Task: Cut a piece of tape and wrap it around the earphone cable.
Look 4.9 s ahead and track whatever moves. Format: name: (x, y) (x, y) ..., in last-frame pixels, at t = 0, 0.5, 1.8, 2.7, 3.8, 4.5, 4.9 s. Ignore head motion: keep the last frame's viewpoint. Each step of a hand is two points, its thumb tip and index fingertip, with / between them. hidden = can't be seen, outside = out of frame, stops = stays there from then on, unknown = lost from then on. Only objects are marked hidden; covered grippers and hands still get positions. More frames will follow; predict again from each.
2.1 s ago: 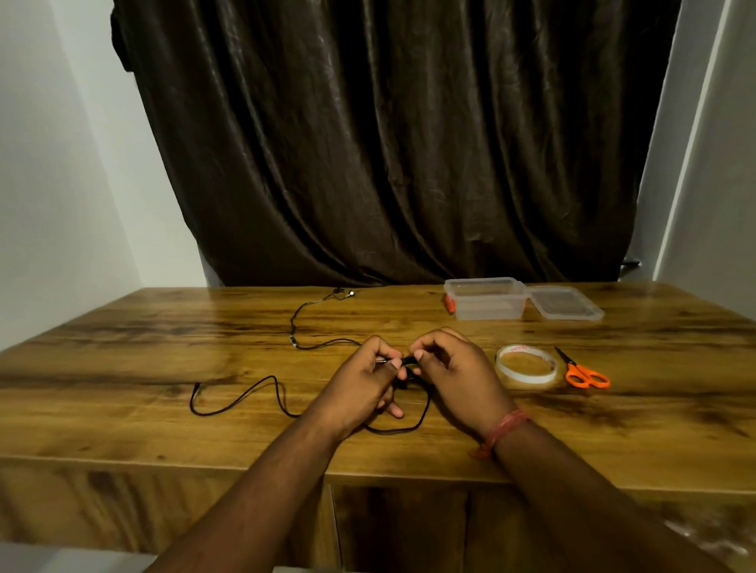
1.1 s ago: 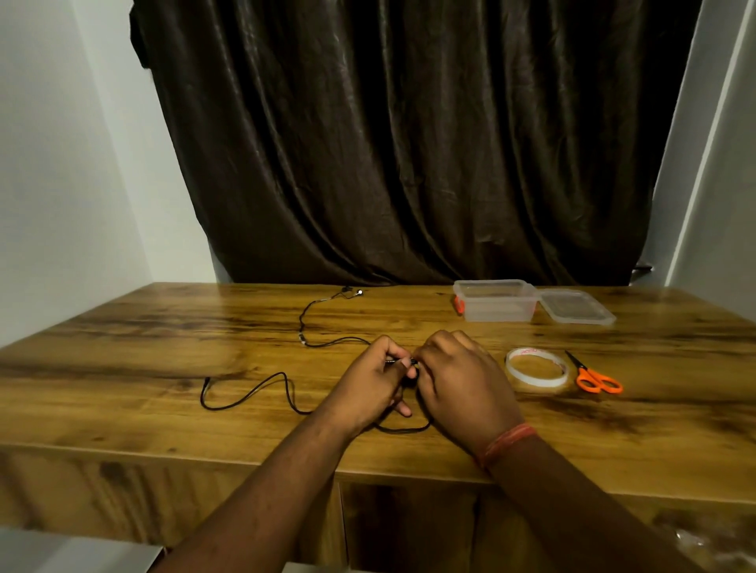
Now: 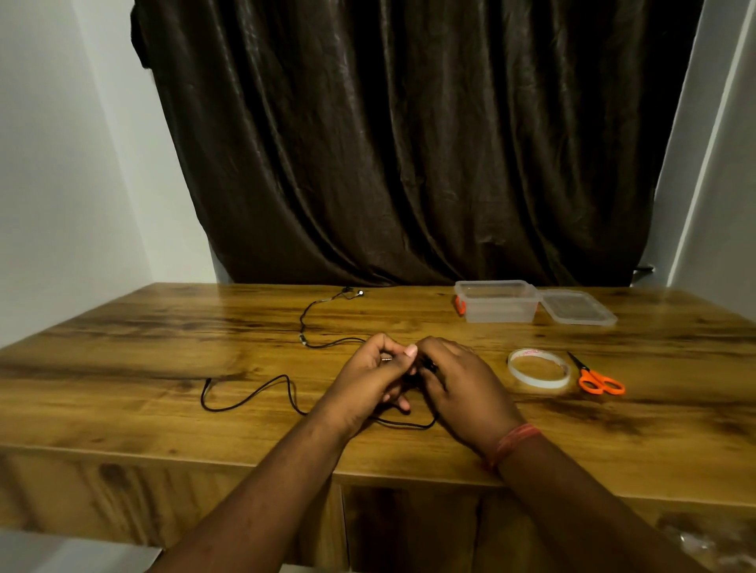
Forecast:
coiled black earphones: (416, 371) (418, 367) (422, 371) (429, 383) (427, 386) (415, 380) (412, 372)
left hand: (415, 354)/(409, 358) (420, 372)/(414, 359) (424, 364)/(416, 364) (428, 365)/(429, 369) (427, 365)/(422, 368) (408, 358)/(411, 360) (405, 354)/(401, 347)
right hand: (422, 372)/(412, 364) (428, 368)/(416, 358) (429, 364)/(421, 355) (435, 367)/(429, 362) (435, 359)/(431, 344) (423, 372)/(413, 358) (427, 365)/(418, 344)

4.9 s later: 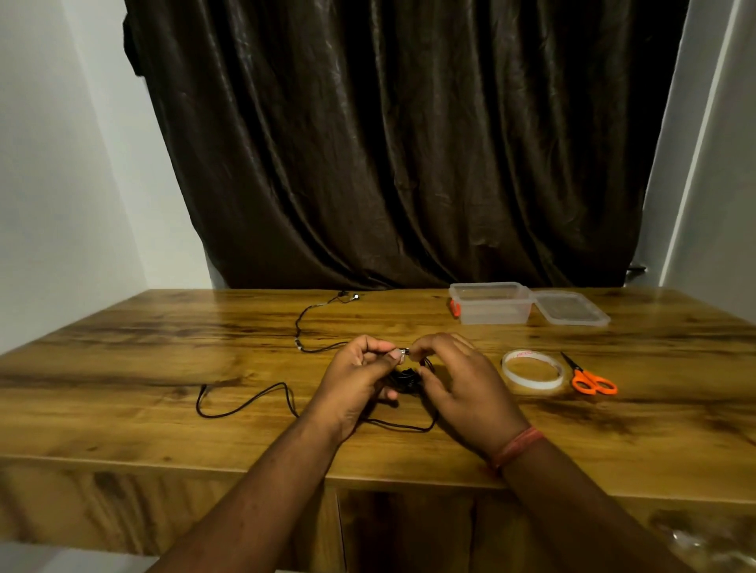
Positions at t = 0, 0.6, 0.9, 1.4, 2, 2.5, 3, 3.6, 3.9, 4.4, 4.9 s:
coiled black earphones: (406, 375) (414, 371) (419, 376) (418, 363) (416, 374) (412, 368) (413, 386) (414, 391) (411, 384) (414, 381) (414, 387)
left hand: (399, 357)/(396, 350) (413, 363)/(407, 359) (416, 366)/(413, 362) (414, 352)/(408, 367) (409, 357)/(414, 357) (399, 351)/(396, 353) (412, 361)/(413, 356) (414, 366)/(409, 364) (408, 360)/(399, 361) (409, 362)/(403, 360) (412, 366)/(412, 362)
right hand: (420, 368)/(412, 347) (425, 365)/(418, 356) (424, 364)/(420, 360) (428, 357)/(435, 343) (422, 365)/(424, 350) (418, 374)/(420, 355) (419, 371)/(416, 358) (420, 371)/(420, 361) (417, 372)/(418, 358) (425, 365)/(423, 358) (421, 370)/(419, 364)

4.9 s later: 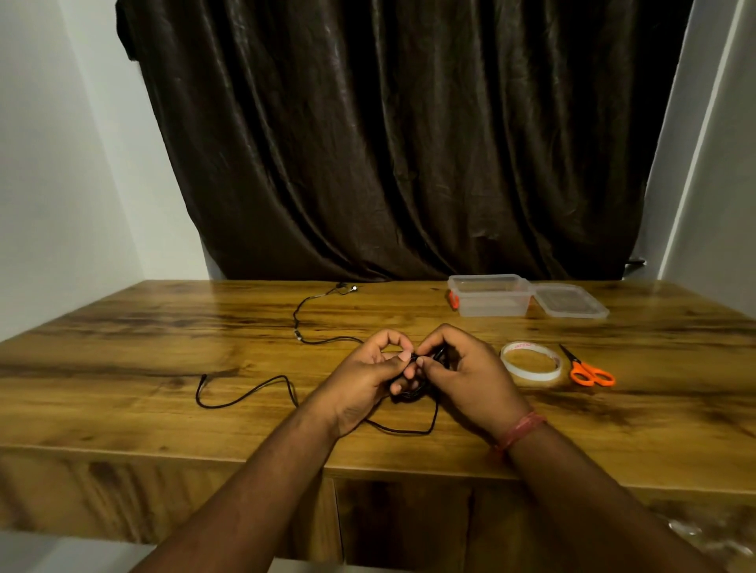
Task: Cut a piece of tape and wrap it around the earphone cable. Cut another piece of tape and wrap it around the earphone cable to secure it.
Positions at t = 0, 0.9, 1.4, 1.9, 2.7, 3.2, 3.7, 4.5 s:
coiled black earphones: (412, 378) (410, 376) (393, 351) (393, 350) (383, 346) (389, 353) (397, 352) (391, 339)
roll of clear tape: (530, 362) (530, 362) (512, 354) (445, 350) (420, 353) (431, 351) (449, 349) (441, 348)
left hand: (411, 357)/(411, 353) (403, 358)/(415, 357) (379, 341)/(396, 338) (413, 350)/(404, 337) (399, 341)/(399, 340) (405, 344)/(408, 351) (390, 340)/(399, 345) (378, 328)/(385, 331)
right hand: (420, 361)/(418, 355) (433, 345)/(430, 337) (510, 368)/(519, 356) (446, 363)/(439, 357) (431, 360)/(421, 360) (443, 349)/(435, 356) (476, 336)/(464, 346) (474, 332)/(462, 340)

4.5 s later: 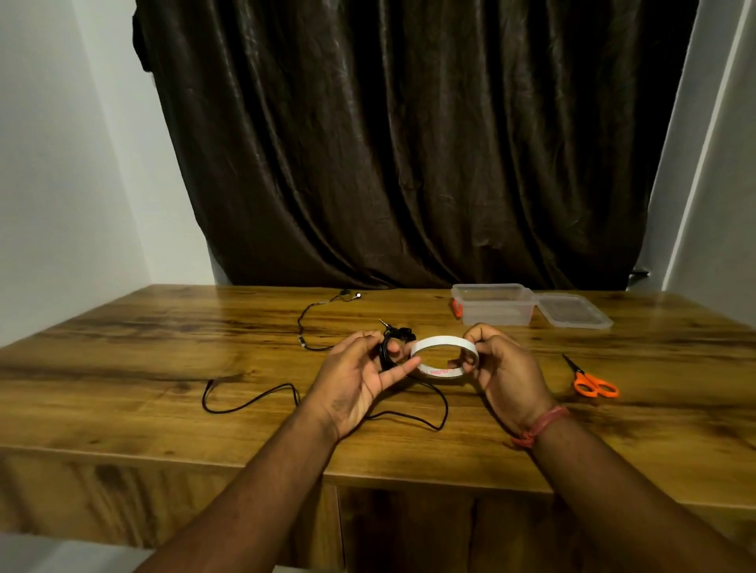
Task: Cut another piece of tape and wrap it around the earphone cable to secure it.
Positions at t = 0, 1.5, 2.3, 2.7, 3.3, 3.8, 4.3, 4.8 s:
coiled black earphones: (395, 347) (381, 348) (381, 349) (380, 348) (377, 346) (368, 343) stops
roll of clear tape: (444, 357) (422, 371) (423, 371) (421, 370) (410, 361) (405, 351) (412, 348) (416, 350)
orange-handled scissors: (588, 382) hidden (515, 398) (496, 392) (419, 318) (417, 335) (387, 363) (386, 363)
left hand: (382, 336)/(389, 339) (375, 342)/(381, 341) (375, 343)/(382, 343) (374, 343)/(381, 342) (372, 340)/(376, 339) (366, 334)/(369, 334) stops
right hand: (477, 342)/(465, 349) (542, 365)/(543, 357) (523, 395)/(536, 396) (511, 405)/(515, 393) (419, 337)/(421, 332) (401, 352)/(387, 365) (395, 352)/(354, 405) (390, 359)/(356, 399)

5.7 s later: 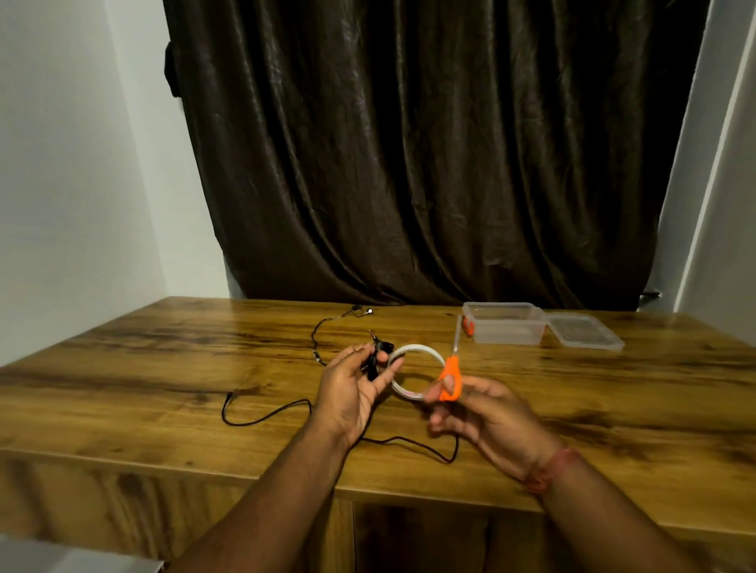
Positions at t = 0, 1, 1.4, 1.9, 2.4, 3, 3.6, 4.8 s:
coiled black earphones: (376, 358) (384, 363) (395, 367) (389, 369) (392, 374) (426, 387) (432, 390) (416, 383)
roll of clear tape: (417, 371) (441, 386) (453, 393) (498, 378) (511, 389) (543, 396) stops
orange-handled scissors: (452, 367) (575, 395) (592, 409) stops
left hand: (374, 348)/(377, 348) (379, 353)/(385, 353) (387, 357)/(397, 358) (383, 354)/(390, 357) (386, 356)/(396, 359) (424, 378)/(430, 389) (425, 383)/(431, 392) (416, 367)/(416, 370)
right hand: (441, 378)/(427, 399) (580, 398)/(603, 406) (444, 385)/(438, 362) (493, 379)/(487, 366) (507, 400)/(502, 388) (434, 381)/(432, 383) (443, 389)/(450, 376) (435, 366)/(430, 370)

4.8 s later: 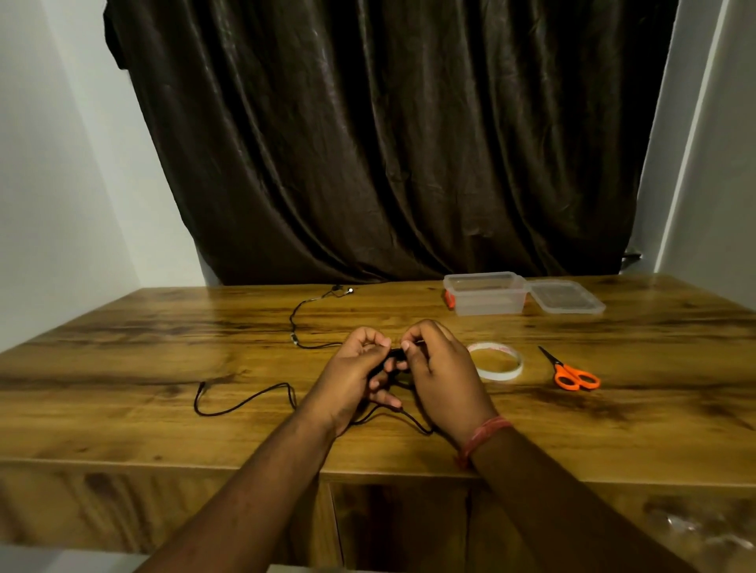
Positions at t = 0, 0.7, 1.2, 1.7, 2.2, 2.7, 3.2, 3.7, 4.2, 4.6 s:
coiled black earphones: (391, 359) (396, 362) (390, 358) (390, 364) (390, 372) (393, 374) (395, 373) (395, 378) (390, 365) (391, 364)
left hand: (391, 342)/(391, 346) (385, 345)/(384, 342) (382, 341)/(380, 337) (389, 344)/(386, 342) (390, 348)/(389, 345) (393, 349)/(385, 351) (395, 351)/(387, 351) (400, 354)/(388, 355) (384, 344)/(375, 344) (381, 341)/(373, 342)
right hand: (410, 340)/(406, 345) (456, 324)/(447, 325) (427, 333)/(422, 337) (408, 345)/(401, 347) (405, 349)/(400, 354) (425, 337)/(418, 340) (420, 338)/(415, 336) (409, 356)/(403, 348) (439, 332)/(427, 327) (430, 333)/(419, 331)

